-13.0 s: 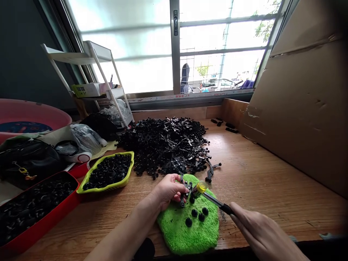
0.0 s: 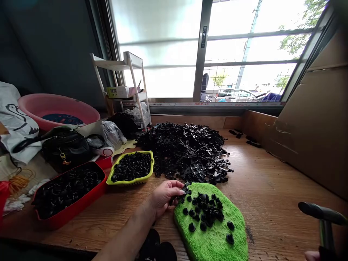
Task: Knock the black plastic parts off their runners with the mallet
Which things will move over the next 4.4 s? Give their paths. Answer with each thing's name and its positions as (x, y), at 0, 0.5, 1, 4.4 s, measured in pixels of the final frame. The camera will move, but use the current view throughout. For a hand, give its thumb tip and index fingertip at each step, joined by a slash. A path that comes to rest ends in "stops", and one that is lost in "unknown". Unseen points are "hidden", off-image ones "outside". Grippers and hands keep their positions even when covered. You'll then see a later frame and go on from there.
left hand: (186, 193)/(185, 188) (186, 194)/(184, 188) (186, 195)/(185, 190) (187, 196)/(178, 192)

